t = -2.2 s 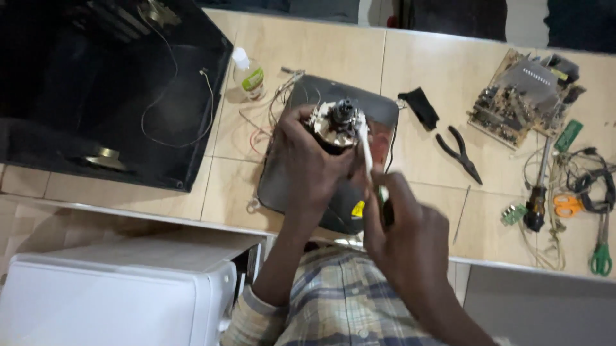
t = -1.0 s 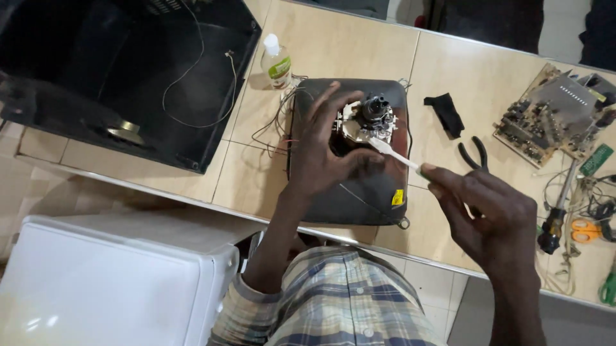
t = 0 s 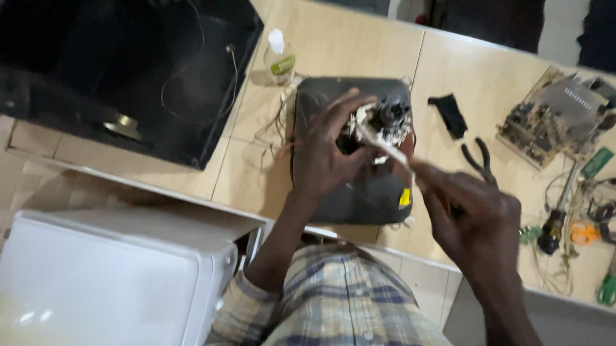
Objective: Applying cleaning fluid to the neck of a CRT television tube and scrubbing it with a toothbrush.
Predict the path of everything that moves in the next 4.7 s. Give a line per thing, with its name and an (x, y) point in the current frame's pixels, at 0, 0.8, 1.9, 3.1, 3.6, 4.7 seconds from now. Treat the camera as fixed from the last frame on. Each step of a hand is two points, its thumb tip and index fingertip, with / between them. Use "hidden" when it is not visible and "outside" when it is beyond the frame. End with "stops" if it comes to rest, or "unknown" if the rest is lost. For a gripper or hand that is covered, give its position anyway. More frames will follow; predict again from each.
white and green toothbrush: (402, 159) (406, 160) (431, 165) (419, 209) (461, 227) (608, 177)
clear bottle with green label and white cap: (280, 61) (280, 61) (280, 61) (237, 98) (237, 171) (556, 181)
left hand: (384, 150)/(371, 99) (387, 151)/(372, 100) (388, 151)/(370, 101) (245, 101)/(233, 55) (249, 194)/(260, 148) (423, 234)/(421, 181)
right hand: (418, 183)/(411, 158) (423, 181)/(417, 162) (460, 182)/(458, 166) (410, 226)/(409, 212) (439, 238)/(441, 239) (562, 174)/(582, 190)

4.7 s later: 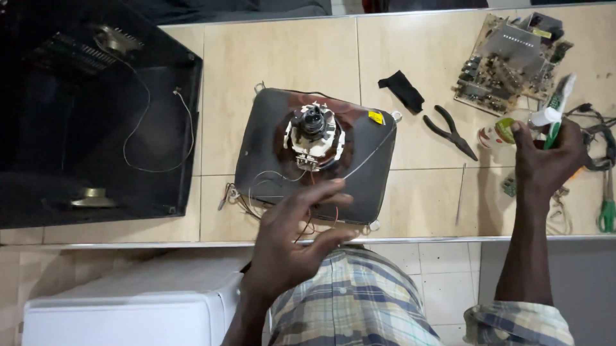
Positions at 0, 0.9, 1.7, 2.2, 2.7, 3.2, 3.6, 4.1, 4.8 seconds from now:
white and green toothbrush: (558, 111) (552, 114) (578, 182) (373, 165) (364, 161) (360, 161) (358, 161) (360, 152) (348, 129)
left hand: (356, 234)/(340, 183) (317, 222)/(304, 183) (278, 188)/(252, 127) (331, 138)/(302, 87) (326, 134)/(309, 102) (317, 131)/(301, 102) (314, 145)/(298, 85) (318, 142)/(308, 101) (301, 146)/(308, 103)
right hand: (516, 120)/(538, 130) (508, 119)/(532, 123) (552, 169)/(557, 166) (368, 180)/(364, 169) (365, 174)/(357, 158) (361, 177)/(358, 161) (363, 177)/(355, 157) (361, 177)/(366, 152) (367, 124)/(360, 115)

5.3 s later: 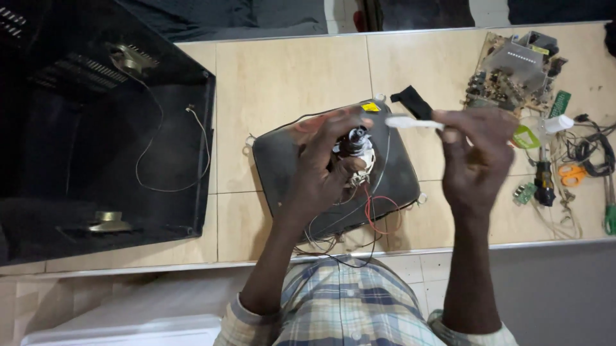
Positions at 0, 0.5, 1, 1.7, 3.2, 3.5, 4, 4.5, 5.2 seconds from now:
grey CRT picture tube: (345, 165) (343, 162) (347, 166) (347, 164) (378, 166) (373, 172) (361, 175) (345, 174) (339, 169)
white and green toothbrush: (433, 124) (393, 141) (430, 130) (405, 132) (415, 165) (393, 179) (389, 188) (426, 215) (382, 178)
left hand: (362, 157)/(367, 126) (371, 161)/(372, 119) (351, 163)/(374, 120) (369, 164)/(360, 103) (379, 161)/(365, 118) (374, 171)/(359, 118) (359, 171)/(355, 119) (359, 179)/(353, 124) (365, 172)/(351, 122)
right hand: (443, 130)/(434, 120) (422, 130)/(413, 121) (441, 129)/(431, 117) (413, 138)/(402, 130) (416, 197)/(422, 165) (398, 218)/(405, 181) (402, 228)/(397, 188) (445, 249)/(436, 219) (394, 203)/(388, 174)

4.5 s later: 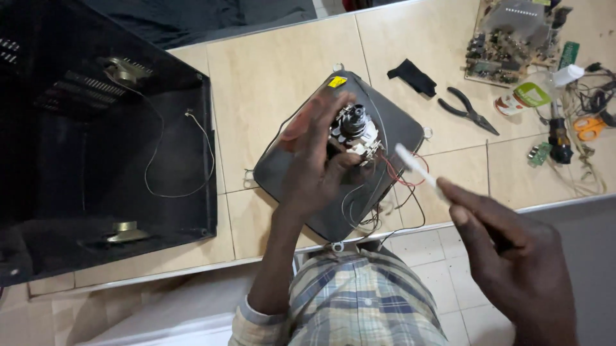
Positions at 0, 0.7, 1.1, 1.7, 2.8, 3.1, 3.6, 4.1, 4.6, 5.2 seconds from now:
grey CRT picture tube: (343, 150) (336, 147) (336, 146) (329, 150) (347, 151) (340, 153) (340, 156) (342, 152) (350, 147) (352, 143)
white and green toothbrush: (431, 182) (381, 150) (417, 175) (396, 148) (389, 179) (386, 167) (375, 174) (421, 136) (388, 174) (375, 171)
left hand: (357, 153)/(344, 98) (363, 146)/(342, 97) (367, 154)/(336, 89) (360, 156)/(339, 102) (344, 146)/(347, 107) (342, 147)/(336, 120) (337, 146)/(336, 118) (344, 151)/(331, 124) (360, 145)/(340, 105) (361, 139)/(323, 115)
right hand: (454, 213)/(442, 185) (396, 173)/(387, 145) (443, 203)/(434, 176) (433, 159)/(406, 138) (413, 183)/(405, 174) (410, 175)/(397, 164) (398, 173)/(391, 164) (433, 142)/(431, 139) (400, 209)/(394, 176) (382, 232)/(385, 183)

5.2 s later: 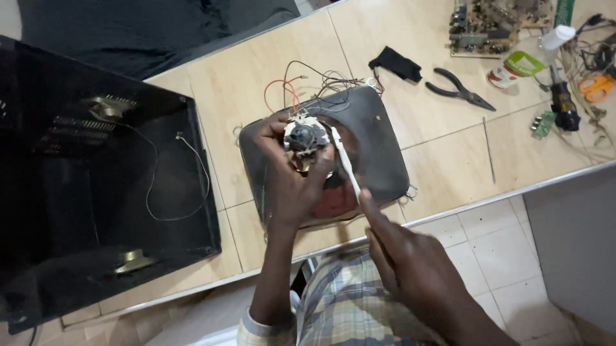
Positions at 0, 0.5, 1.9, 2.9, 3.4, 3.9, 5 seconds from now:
grey CRT picture tube: (320, 154) (326, 147) (346, 142) (351, 137) (355, 141) (349, 141) (348, 143)
white and green toothbrush: (351, 177) (365, 168) (365, 157) (372, 149) (373, 152) (402, 152) (412, 180)
left hand: (328, 150)/(288, 130) (327, 149)/(284, 131) (334, 145)/(293, 123) (332, 144)/(294, 121) stops
right hand: (367, 239)/(362, 189) (388, 204)/(370, 172) (382, 161)/(375, 176) (384, 152)/(385, 183) (387, 150)/(380, 181) (416, 167)/(404, 155) (428, 189)/(412, 173)

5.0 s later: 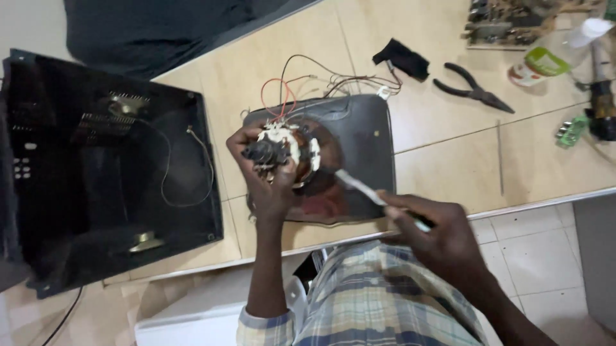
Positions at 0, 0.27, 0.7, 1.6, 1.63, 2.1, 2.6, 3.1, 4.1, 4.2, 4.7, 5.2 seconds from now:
grey CRT picture tube: (306, 159) (313, 157) (311, 161) (303, 163) (302, 162) (305, 161) (309, 159) (307, 168) (296, 165) (299, 163) (297, 167) (286, 168)
white and green toothbrush: (375, 197) (369, 188) (348, 170) (358, 226) (367, 221) (312, 164) (323, 186) (326, 194) (319, 187) (321, 184) (317, 155) (321, 236)
left hand: (287, 162)/(257, 137) (289, 155)/(246, 133) (290, 148)/(251, 128) (290, 151)/(251, 132) (295, 151)/(251, 131) (284, 169)/(250, 131) (292, 163)/(242, 140) (273, 170)/(236, 142) (266, 159)/(273, 123) (269, 160)/(273, 126) (270, 161)/(270, 131) (264, 160)/(262, 130)
right hand: (390, 208)/(378, 189) (385, 204)/(372, 180) (361, 193)/(349, 175) (377, 237)/(359, 221) (385, 236)/(367, 220) (324, 200)/(316, 168) (327, 212)/(319, 186) (332, 218)/(325, 195) (325, 210)/(320, 195) (326, 210)/(323, 193) (320, 196)/(316, 172) (333, 247)/(326, 229)

